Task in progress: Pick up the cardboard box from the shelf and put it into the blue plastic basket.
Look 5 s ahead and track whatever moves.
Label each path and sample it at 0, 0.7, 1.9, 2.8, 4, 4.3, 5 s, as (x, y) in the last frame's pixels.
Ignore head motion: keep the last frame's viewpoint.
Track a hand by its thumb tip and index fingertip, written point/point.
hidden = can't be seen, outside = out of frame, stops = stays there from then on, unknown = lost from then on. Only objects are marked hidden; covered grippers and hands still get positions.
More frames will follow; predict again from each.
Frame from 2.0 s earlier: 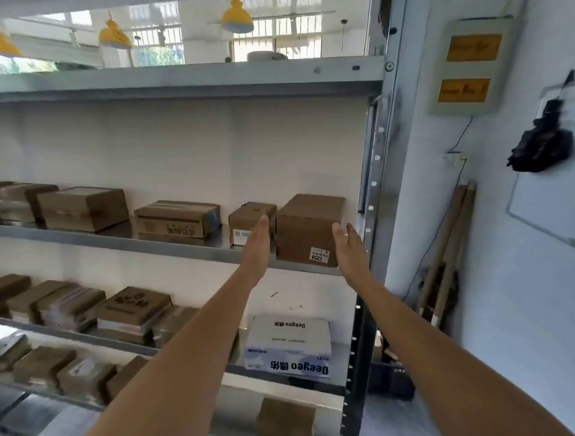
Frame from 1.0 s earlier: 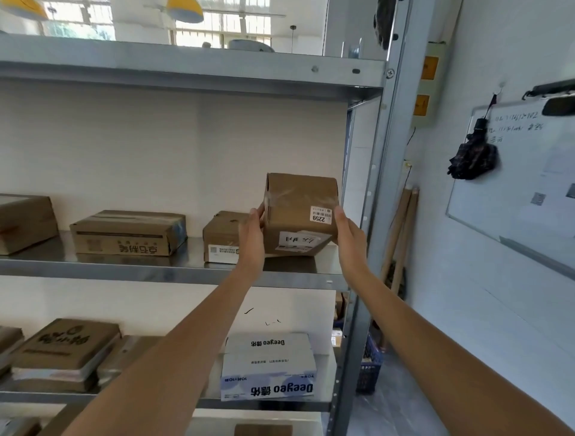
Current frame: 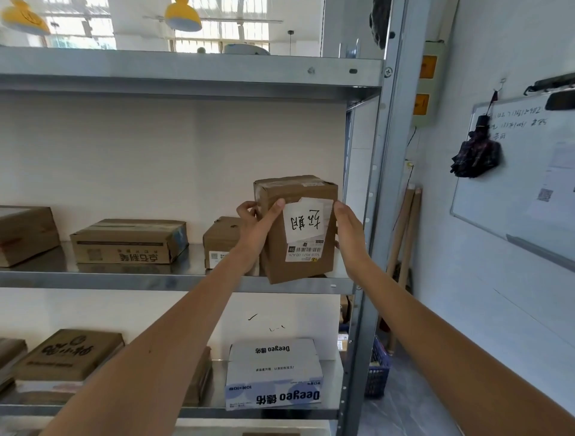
large brown box with handwritten label: (297, 228) (278, 195) (292, 220) (321, 270) outside outside outside
left hand: (287, 200)/(261, 203) (251, 197)/(219, 214) (252, 203)/(281, 210) (278, 243)/(310, 255) outside outside outside
right hand: (337, 204)/(329, 202) (304, 217)/(300, 226) (332, 189)/(308, 195) (363, 244)/(345, 249) outside unknown

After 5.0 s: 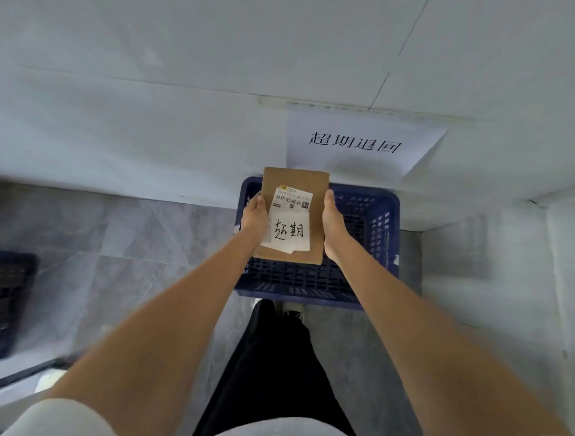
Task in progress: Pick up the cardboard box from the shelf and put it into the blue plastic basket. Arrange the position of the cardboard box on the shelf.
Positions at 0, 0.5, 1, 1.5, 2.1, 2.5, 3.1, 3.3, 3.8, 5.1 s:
large brown box with handwritten label: (293, 216) (284, 229) (274, 227) (275, 226) (273, 230) (273, 230) (273, 230) (273, 230) (273, 230) hidden
left hand: (260, 197)/(266, 195) (265, 214)/(263, 214) (260, 208)/(262, 212) (265, 212)/(258, 211) (273, 222)/(260, 204) (280, 229)/(264, 198) (226, 349)/(194, 286) outside/(62, 376) unknown
right hand: (326, 189)/(320, 207) (306, 206)/(296, 221) (294, 211)/(282, 221) (293, 211)/(290, 220) (289, 214)/(297, 199) (300, 222)/(311, 200) (290, 323)/(309, 269) (200, 393)/(218, 318) outside unknown

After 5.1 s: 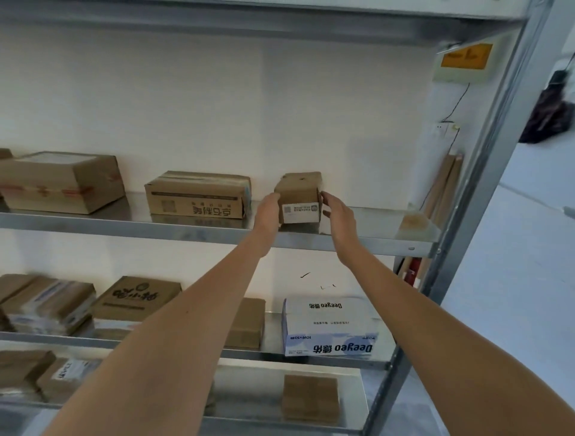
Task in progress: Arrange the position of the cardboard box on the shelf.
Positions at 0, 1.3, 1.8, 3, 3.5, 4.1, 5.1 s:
small narrow box with white label: (299, 198) (297, 149) (308, 163) (298, 200) stops
flat printed box with blue tape: (199, 194) (199, 194) (199, 194) (199, 194) (198, 194) (192, 179) (191, 182)
left hand: (277, 196)/(294, 200) (292, 160)/(284, 171) (269, 163)/(290, 162) (216, 171)/(237, 175) (142, 178)/(151, 183) (130, 180)/(146, 177) (126, 177)/(141, 176)
right hand: (328, 196)/(315, 195) (318, 157)/(326, 173) (321, 157)/(322, 172) (307, 183)/(307, 168) (229, 184)/(253, 187) (252, 181)/(237, 183) (244, 175)/(231, 181)

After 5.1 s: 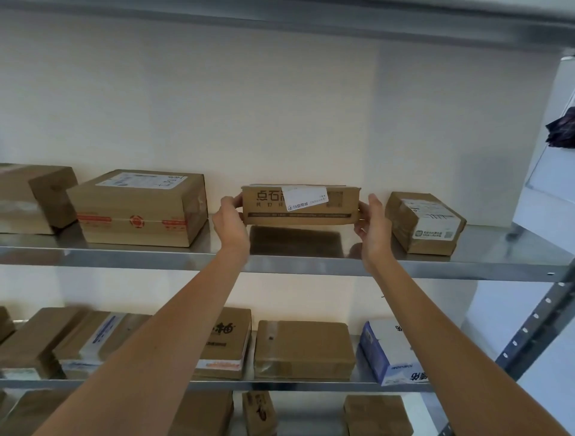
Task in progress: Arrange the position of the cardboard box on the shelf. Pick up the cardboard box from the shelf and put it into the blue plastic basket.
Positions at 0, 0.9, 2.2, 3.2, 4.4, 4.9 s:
flat printed box with blue tape: (301, 204) (301, 216) stops
brown box with red-printed tape: (139, 208) (139, 208) (147, 192) (155, 204) stops
small clear-taped box with handwritten label: (34, 198) (34, 198) (34, 198) (34, 198) (37, 196) (19, 185)
left hand: (229, 201)/(248, 199) (224, 193)/(228, 187) (86, 193)/(90, 183) outside/(16, 164) outside outside
right hand: (369, 197)/(349, 203) (354, 198)/(362, 198) (165, 204)/(179, 190) (155, 190)/(168, 180) (36, 182)/(51, 183) (33, 180)/(7, 190)

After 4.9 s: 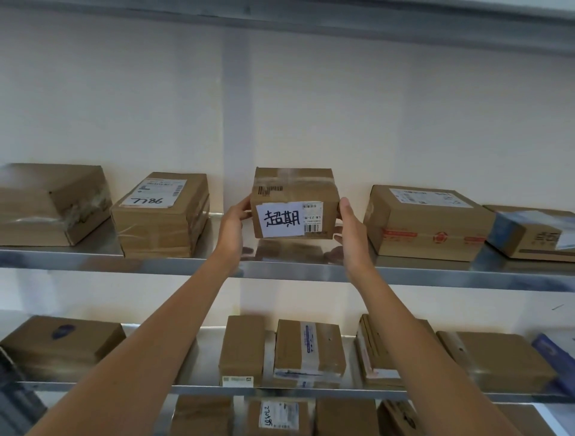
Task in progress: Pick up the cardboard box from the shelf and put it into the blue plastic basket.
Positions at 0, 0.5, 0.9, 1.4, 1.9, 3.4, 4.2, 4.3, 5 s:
small clear-taped box with handwritten label: (295, 203) (292, 209) (307, 199) (328, 228) (440, 322) outside outside outside outside
left hand: (248, 205)/(265, 200) (251, 199)/(269, 208) (251, 191)/(277, 190) (275, 220)/(294, 214) (379, 307)/(411, 308) outside outside outside outside
right hand: (345, 201)/(327, 211) (335, 205)/(319, 209) (348, 207)/(337, 208) (377, 233)/(380, 216) (529, 352)/(505, 321) unknown

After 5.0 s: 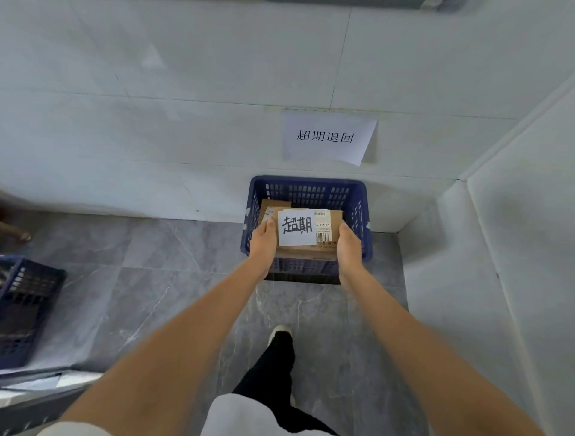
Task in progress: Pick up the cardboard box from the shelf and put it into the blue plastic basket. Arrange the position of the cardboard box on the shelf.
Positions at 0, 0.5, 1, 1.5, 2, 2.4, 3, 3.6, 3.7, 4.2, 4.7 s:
small clear-taped box with handwritten label: (308, 233) (322, 207) (312, 213) (307, 215) (307, 213) (302, 212) (302, 212) (302, 212) hidden hidden hidden
left hand: (272, 220)/(285, 224) (297, 186)/(304, 194) (294, 202)/(300, 208) (295, 207)/(297, 211) (292, 202)/(289, 197) (296, 192)/(287, 191) (265, 192)/(251, 186) (92, 320)/(48, 327) (5, 421)/outside unknown
right hand: (343, 226)/(331, 227) (349, 188)/(336, 199) (332, 202)/(324, 207) (321, 195)/(314, 208) (322, 197)/(322, 209) (326, 191)/(329, 194) (292, 188)/(296, 182) (122, 268)/(120, 249) (51, 330)/(47, 305) outside unknown

